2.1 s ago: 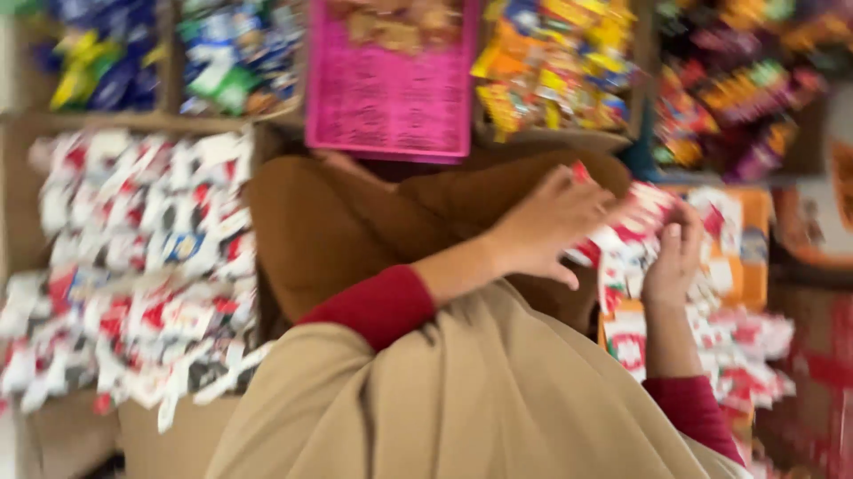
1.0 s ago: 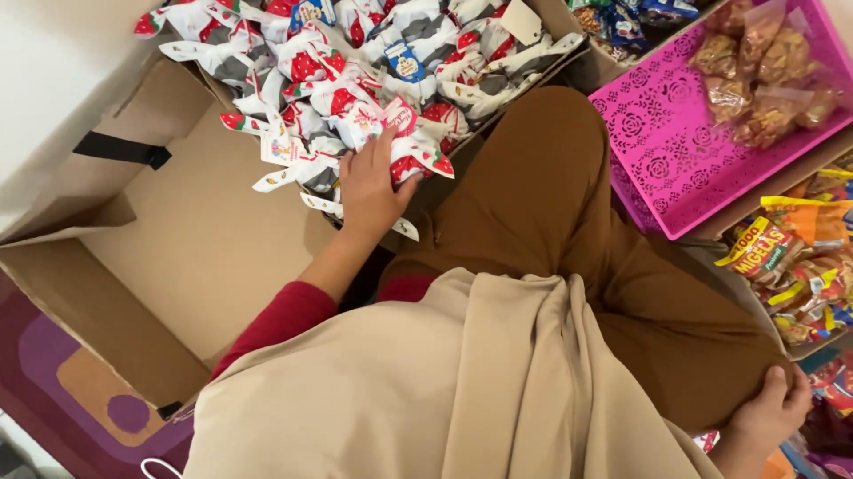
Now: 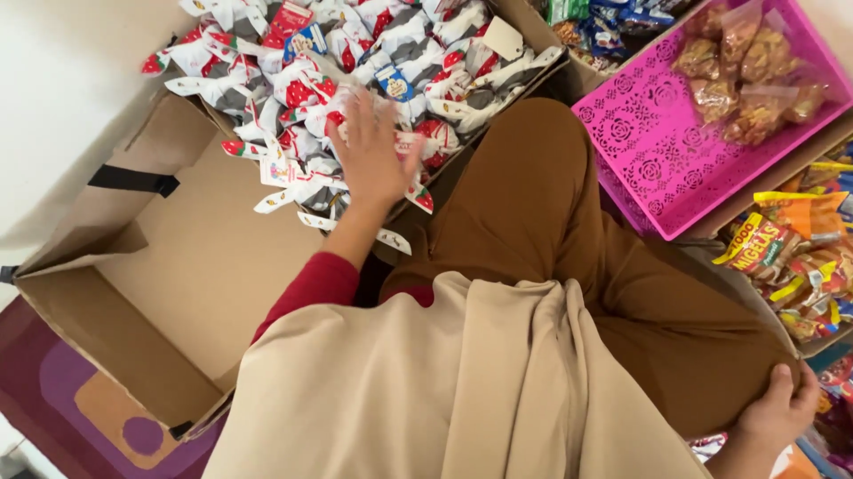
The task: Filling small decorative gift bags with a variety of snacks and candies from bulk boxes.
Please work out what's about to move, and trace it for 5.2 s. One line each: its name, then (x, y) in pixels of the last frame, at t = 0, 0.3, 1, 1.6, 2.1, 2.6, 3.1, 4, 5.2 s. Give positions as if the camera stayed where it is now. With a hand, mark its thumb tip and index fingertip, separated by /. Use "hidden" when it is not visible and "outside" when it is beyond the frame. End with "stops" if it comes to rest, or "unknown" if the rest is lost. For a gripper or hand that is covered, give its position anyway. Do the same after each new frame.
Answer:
white strawberry-print gift bag with long ears: hidden hidden hidden outside outside outside (776, 361) (734, 325) (774, 290)
left hand: (423, 133)/(392, 101) (349, 106)/(297, 81) (583, 141)/(571, 107) (604, 160)/(566, 124) (602, 162)/(563, 129) (669, 202)/(647, 199) (789, 353)/(778, 352) (755, 323)/(753, 314) (779, 259)/(745, 261)
right hand: (785, 369)/(799, 362) (784, 368)/(798, 360) (771, 376)/(806, 382) outside outside outside (783, 401)/outside (750, 313)/(772, 304) (800, 298)/(849, 284)

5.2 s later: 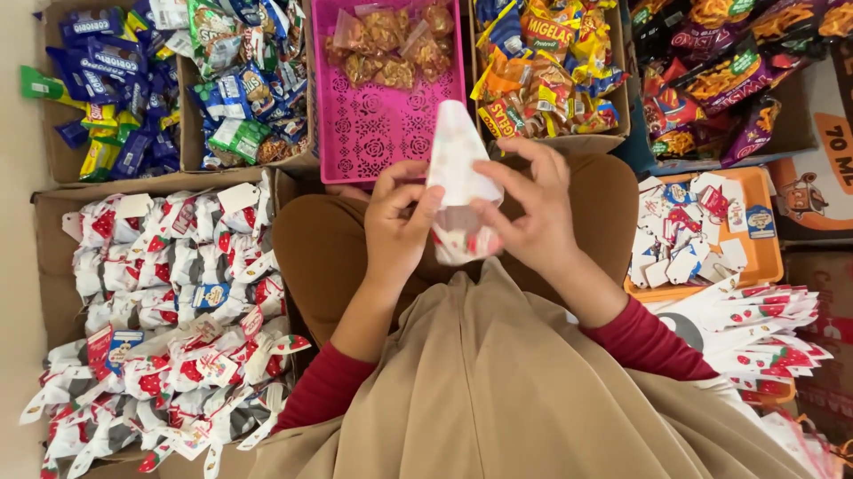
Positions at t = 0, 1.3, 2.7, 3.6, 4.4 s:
white strawberry-print gift bag with long ears: (460, 206) (473, 247) (460, 199) (442, 199) (358, 133)
left hand: (442, 189)/(439, 203) (448, 211)/(448, 209) (423, 201)/(428, 186) (413, 198)/(410, 189) (335, 132)/(334, 122)
right hand: (472, 197)/(477, 164) (493, 199)/(486, 172) (467, 213)/(461, 199) (478, 209)/(456, 208) (384, 86)/(376, 75)

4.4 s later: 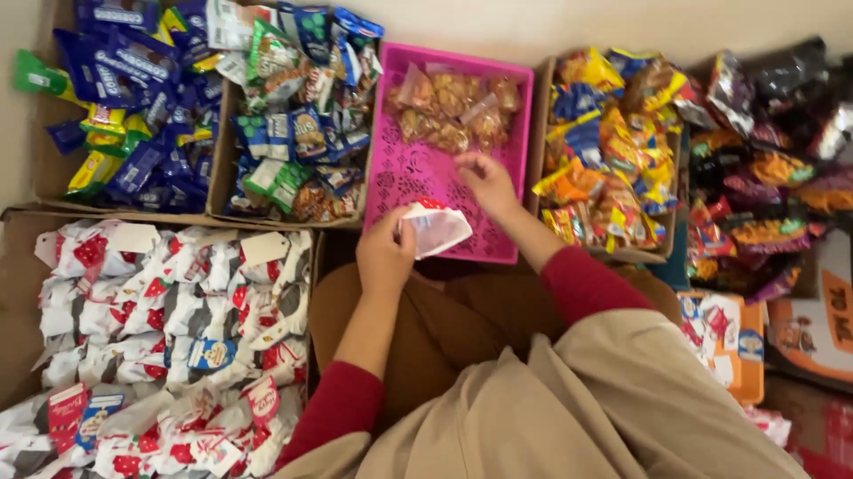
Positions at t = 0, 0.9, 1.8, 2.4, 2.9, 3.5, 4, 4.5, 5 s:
white strawberry-print gift bag with long ears: (435, 228) (435, 223) (408, 370) (382, 375) (385, 384) (350, 352) (348, 337) (363, 356) (358, 357)
clear packet of brown crackers: (449, 136) (528, 147) (395, 335) hidden hidden (369, 339) (367, 325) hidden hidden
blue and white Pilus snack packet: hidden hidden hidden hidden hidden (321, 188) (339, 181) (367, 379) (359, 345)
left hand: (407, 219)/(409, 209) (411, 215)/(411, 204) (367, 349)/(365, 337) (357, 382)/(356, 376) (354, 379)/(353, 371) (315, 357)/(316, 353) (310, 336)/(314, 331) (322, 352)/(314, 344) (339, 362)/(328, 351)
right hand: (459, 172)/(454, 158) (555, 145)/(535, 144) (400, 385)/(393, 340) (389, 383)/(396, 387) (382, 388)/(366, 378) (329, 191)/(321, 183) (355, 176)/(349, 168) (386, 379)/(388, 369) (369, 350)/(366, 331)

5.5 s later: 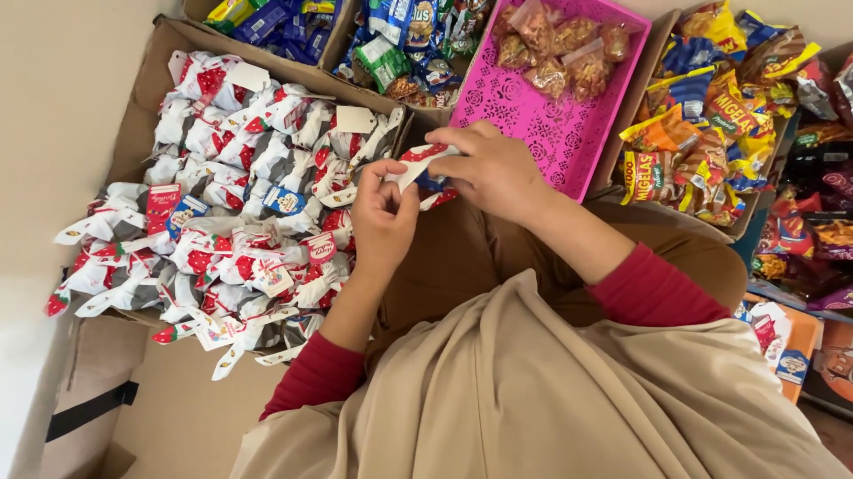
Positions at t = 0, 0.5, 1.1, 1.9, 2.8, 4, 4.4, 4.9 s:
white strawberry-print gift bag with long ears: (426, 176) (435, 197) (439, 150) (414, 97) (417, 93) (483, 199) (484, 201) (463, 192)
blue and white Pilus snack packet: (431, 180) (435, 159) (440, 131) (410, 84) (414, 77) hidden hidden hidden
dark blue cookie packet: hidden hidden hidden outside outside (478, 190) (466, 183) (462, 181)
left hand: (410, 190)/(401, 173) (425, 198)/(418, 172) (400, 154)/(380, 124) (304, 3)/outside outside (471, 195)/(479, 185) (472, 197)/(466, 122) (406, 175)/(414, 185)
right hand: (454, 173)/(430, 171) (423, 160)/(429, 159) (519, 120)/(448, 115) (447, 65)/(403, 83) (457, 61)/(404, 74) (520, 171)/(524, 156) (542, 171)/(530, 148) (460, 231)/(473, 172)

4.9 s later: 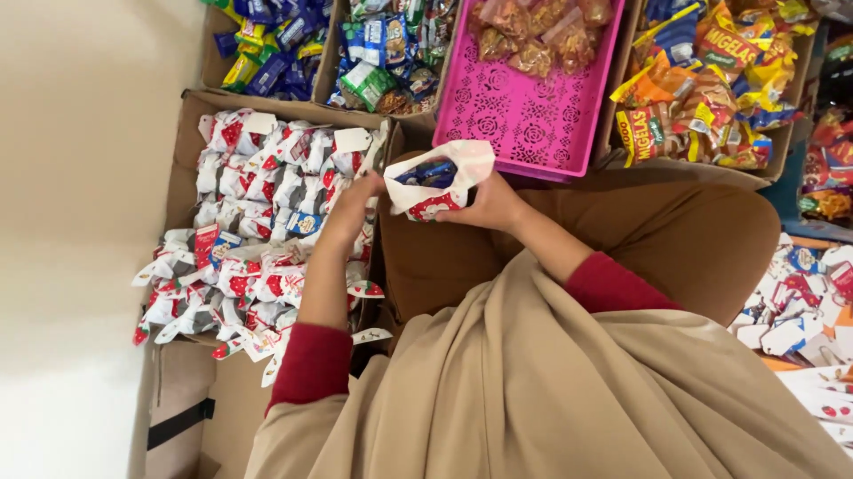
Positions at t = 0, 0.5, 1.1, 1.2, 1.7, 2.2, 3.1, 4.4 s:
white strawberry-print gift bag with long ears: (433, 182) (574, 195) (840, 243) (806, 236) outside outside outside outside
dark blue cookie packet: (429, 173) (577, 185) outside (830, 239) outside outside outside outside
small paper gift tag: hidden hidden hidden hidden hidden (852, 289) outside outside
left hand: (374, 176)/(389, 185) (511, 147)/(525, 149) outside outside outside outside outside outside
right hand: (437, 219)/(439, 163) (557, 235)/(583, 187) (789, 225)/outside (787, 267)/(852, 246) (786, 267)/(823, 241) outside outside outside

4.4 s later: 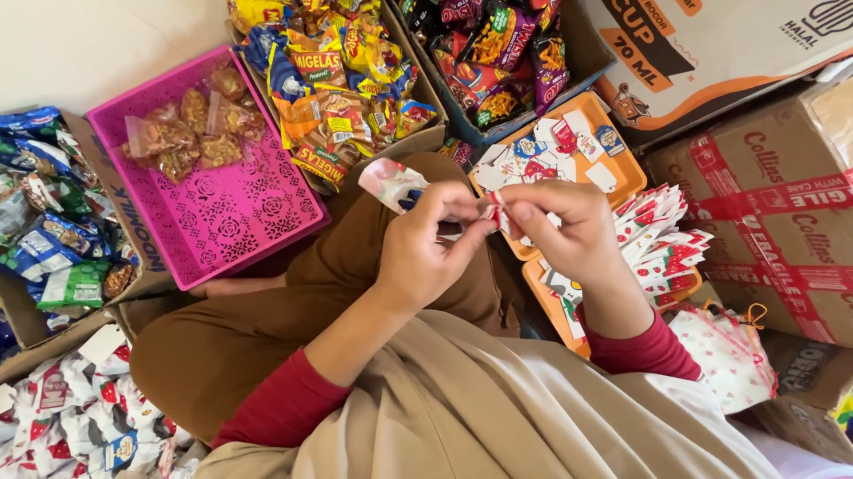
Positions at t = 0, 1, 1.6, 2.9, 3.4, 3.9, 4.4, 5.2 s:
white strawberry-print gift bag with long ears: (416, 200) (450, 200) (463, 215) (464, 202) (456, 208) (455, 220) (442, 224) (456, 221)
dark blue cookie packet: (412, 198) (456, 208) hidden hidden hidden hidden hidden hidden
small paper gift tag: (497, 212) (491, 203) (479, 150) (469, 199) (466, 202) (461, 214) (448, 213) (459, 184)
left hand: (490, 220)/(475, 201) (468, 205)/(475, 184) (472, 199)/(491, 174) (455, 207)/(453, 161) (454, 196)/(449, 188) (455, 195)/(449, 198) (435, 187)/(444, 202) (474, 251)/(448, 169)
right hand: (513, 205)/(493, 199) (509, 203)/(509, 198) (497, 237)/(500, 232) (480, 193)/(475, 194) (459, 215)/(461, 169) (477, 223)/(469, 183) (456, 208)/(450, 198) (509, 151)/(492, 144)

